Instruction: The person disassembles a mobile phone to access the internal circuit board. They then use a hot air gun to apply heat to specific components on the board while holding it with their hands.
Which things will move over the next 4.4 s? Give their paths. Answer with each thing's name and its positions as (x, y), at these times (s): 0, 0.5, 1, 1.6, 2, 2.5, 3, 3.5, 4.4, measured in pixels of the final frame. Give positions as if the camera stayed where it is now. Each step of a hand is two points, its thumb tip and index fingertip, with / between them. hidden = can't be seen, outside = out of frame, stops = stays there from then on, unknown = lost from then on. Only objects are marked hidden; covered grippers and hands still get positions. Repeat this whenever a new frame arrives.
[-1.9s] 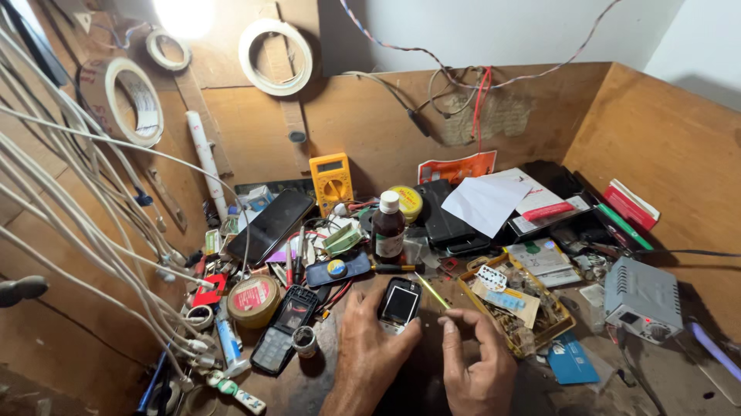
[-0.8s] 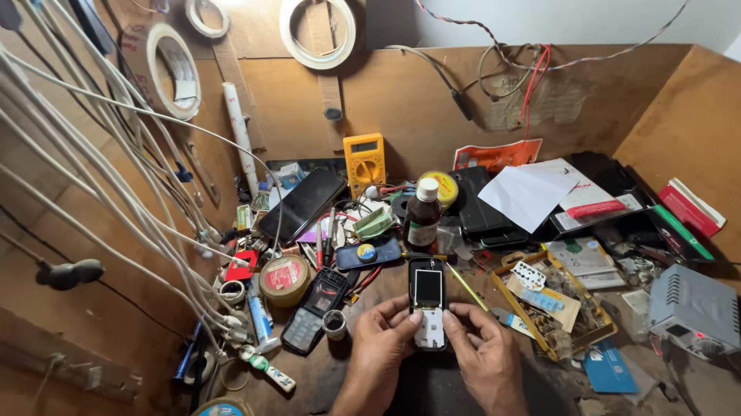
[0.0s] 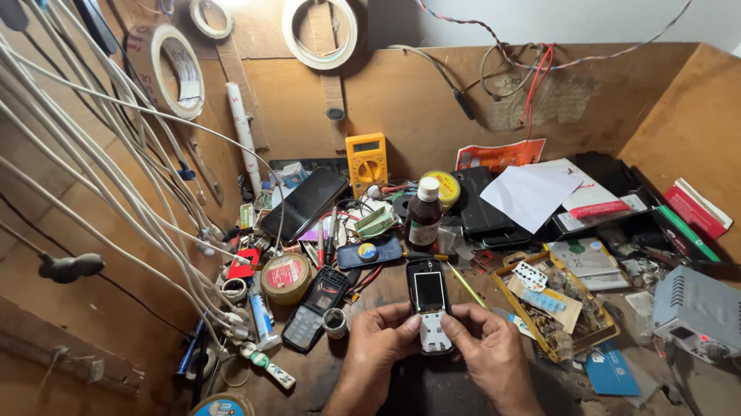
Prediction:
black phone housing: (430, 306) (426, 302) (422, 300) (423, 298) (418, 292) (418, 291) stops
phone circuit board with screen: (432, 312) (428, 305) (423, 304) (421, 302) (418, 297) (420, 294) stops
yellow screwdriver with black cap: (467, 287) (467, 287) (467, 287) (480, 303) (490, 302) (504, 300) (483, 305) (491, 303) (494, 297)
left hand: (419, 319)/(426, 308) (415, 311)/(422, 306) (408, 306)/(417, 297) (446, 314)/(418, 289) (433, 301)/(412, 281) (416, 304)/(417, 294) (417, 304)/(418, 295) (415, 301)/(421, 296) (419, 304)/(424, 300)
right hand: (443, 319)/(439, 314) (467, 298)/(469, 298) (486, 304)/(497, 296) (473, 301)/(483, 295) (481, 299)/(487, 296) (479, 299)/(478, 291) (459, 301)/(460, 297) (467, 297)/(467, 298) (472, 288)/(467, 292)

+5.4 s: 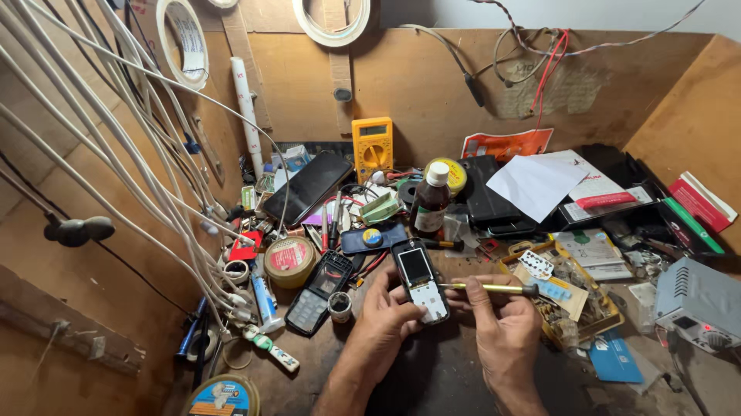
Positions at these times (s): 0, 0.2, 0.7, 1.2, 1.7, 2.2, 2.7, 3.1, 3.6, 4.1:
black phone housing: (420, 282) (417, 287) (429, 272) (432, 282) (430, 285) (431, 284) (428, 281) (429, 282) (436, 286) (429, 279)
phone circuit board with screen: (423, 285) (418, 290) (432, 274) (434, 287) (432, 289) (433, 297) (431, 298) (432, 299) (437, 305) (433, 297)
yellow screwdriver with black cap: (492, 288) (499, 288) (519, 279) (491, 271) (493, 269) (491, 267) (511, 268) (495, 261) (478, 255) (476, 279)
left hand: (424, 306)/(416, 270) (391, 264)/(415, 267) (391, 238)/(435, 241) (396, 248)/(433, 252) (396, 251)/(432, 257) (398, 249)/(439, 256) (393, 246)/(430, 253) (399, 246)/(435, 250) (410, 247)/(444, 246) (400, 245)/(437, 253)
right hand: (471, 281)/(468, 282) (481, 283)/(476, 280) (493, 271)/(498, 263) (461, 264)/(465, 262) (465, 260)/(467, 264) (469, 261)/(468, 262) (496, 256)/(487, 257) (481, 256)/(467, 265) (439, 270)/(453, 248) (453, 289)/(458, 281)

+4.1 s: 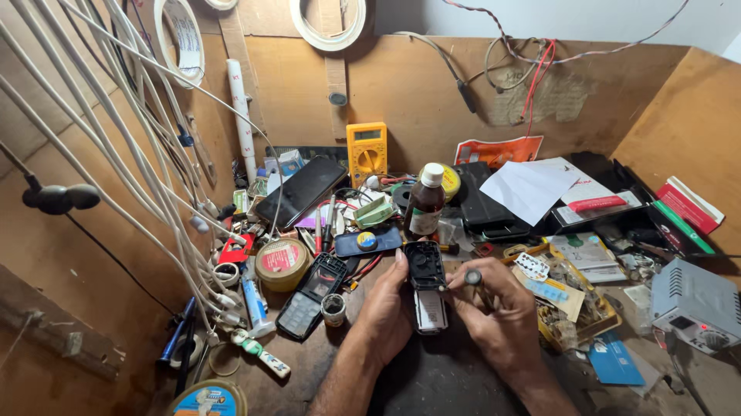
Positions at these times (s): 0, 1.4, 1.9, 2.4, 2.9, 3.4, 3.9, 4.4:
black phone housing: (426, 285) (426, 286) (424, 285) (422, 270) (416, 268) (411, 265) stops
phone circuit board with screen: (430, 303) (428, 303) (426, 302) (434, 281) (432, 276) (429, 272) stops
yellow screwdriver with black cap: (472, 284) (475, 280) (464, 258) (515, 259) (486, 282) (462, 300) (448, 315) (453, 307)
left hand: (398, 251)/(433, 260) (396, 251)/(430, 254) (399, 249)/(437, 250) (401, 248)/(422, 249) (408, 260)/(417, 243) (408, 262)/(416, 247) stops
right hand: (450, 295)/(454, 286) (447, 277)/(450, 269) (432, 263)/(445, 259) (515, 247)/(482, 257) (456, 284)/(455, 272) (436, 298)/(441, 282) (435, 310)/(435, 286) (436, 304)/(437, 281)

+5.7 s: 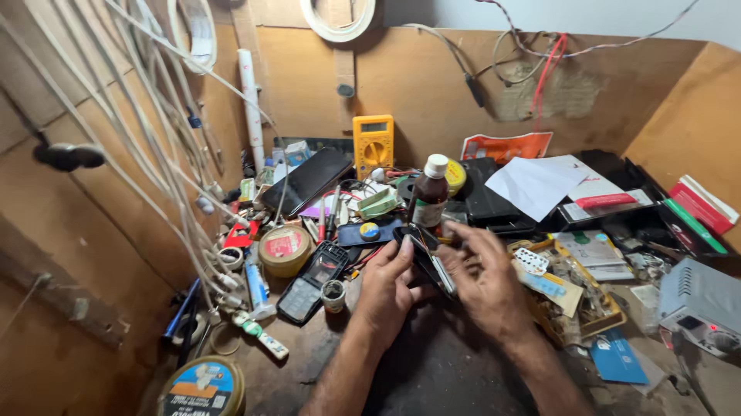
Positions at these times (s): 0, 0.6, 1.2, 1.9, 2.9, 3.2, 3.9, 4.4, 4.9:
black phone housing: (421, 259) (422, 265) (408, 248) (381, 229) stops
phone circuit board with screen: (440, 273) (463, 271) (469, 273) (458, 279) (445, 266) (446, 263) (450, 258) stops
left hand: (406, 241)/(422, 238) (407, 231)/(427, 243) (391, 238)/(355, 205) (436, 240)/(426, 218) (416, 242)/(413, 225) (413, 243)/(409, 229) (420, 245)/(415, 229) (426, 254)/(416, 234) (427, 254)/(416, 235)
right hand: (441, 253)/(447, 228) (471, 237)/(444, 243) (493, 231)/(449, 239) (482, 236)/(440, 250) (448, 267)/(445, 248) (449, 267)/(448, 246) (467, 264)/(472, 237) stops

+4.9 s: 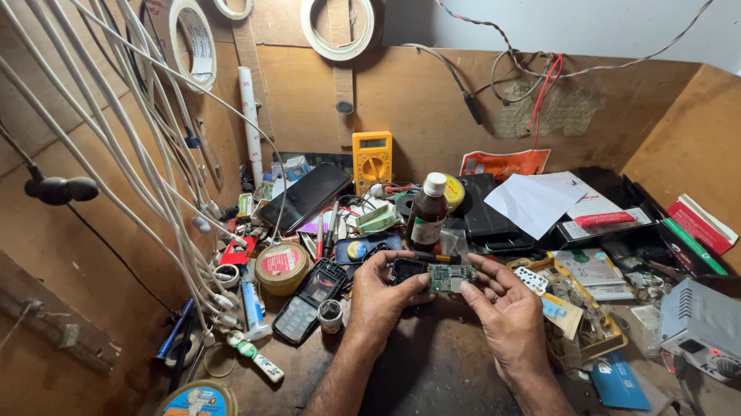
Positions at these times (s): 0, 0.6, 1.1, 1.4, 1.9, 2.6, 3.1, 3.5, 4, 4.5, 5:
left hand: (425, 276)/(415, 257) (429, 279)/(427, 258) (430, 278)/(433, 269) (415, 265)/(434, 269) (428, 279)/(442, 271) (432, 289)/(441, 268) (431, 287)/(442, 268) (430, 284)/(442, 268) (438, 282)/(444, 273) (437, 285)/(442, 275) (434, 279)/(443, 277)
right hand: (465, 288)/(472, 258) (473, 281)/(481, 255) (471, 280)/(475, 256) (469, 281)/(474, 257) (474, 276)/(479, 254) (478, 277)/(482, 258) (477, 276)/(481, 259) (478, 277)/(482, 260) (473, 277)/(474, 257) stops

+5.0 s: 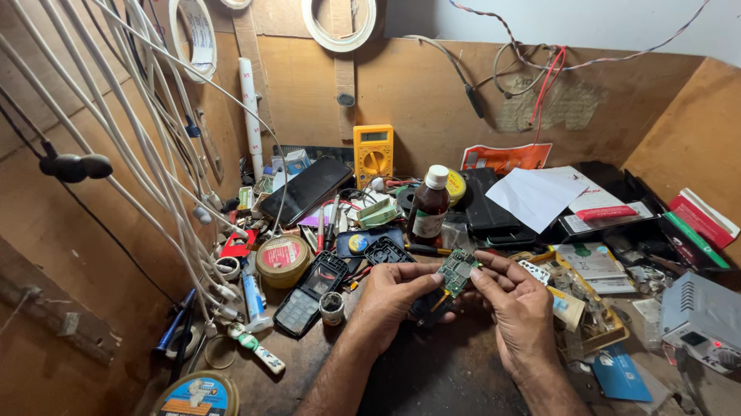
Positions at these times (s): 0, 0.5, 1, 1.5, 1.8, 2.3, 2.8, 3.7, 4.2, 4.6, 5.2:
phone circuit board with screen: (455, 273) (456, 267) (459, 268) (408, 226) (408, 227) (414, 236) (415, 238) (425, 242) (425, 249) (423, 251) (419, 255)
left hand: (439, 276)/(448, 273) (440, 276)/(448, 267) (443, 274)/(446, 273) (399, 240)/(400, 235) (399, 242)/(399, 238) (406, 244)/(408, 241) (407, 247)/(408, 244) (418, 256)/(419, 251) (423, 260)/(415, 249) (418, 255)/(423, 254) (427, 264)/(425, 257)
right hand: (478, 274)/(477, 255) (469, 274)/(463, 264) (472, 276)/(473, 261) (450, 290)/(451, 273) (464, 281)/(463, 270) (457, 304)/(462, 293) (487, 279)/(493, 273) (466, 276)/(475, 259) (434, 296)/(454, 262) (438, 294)/(451, 261) (444, 290)/(453, 262)

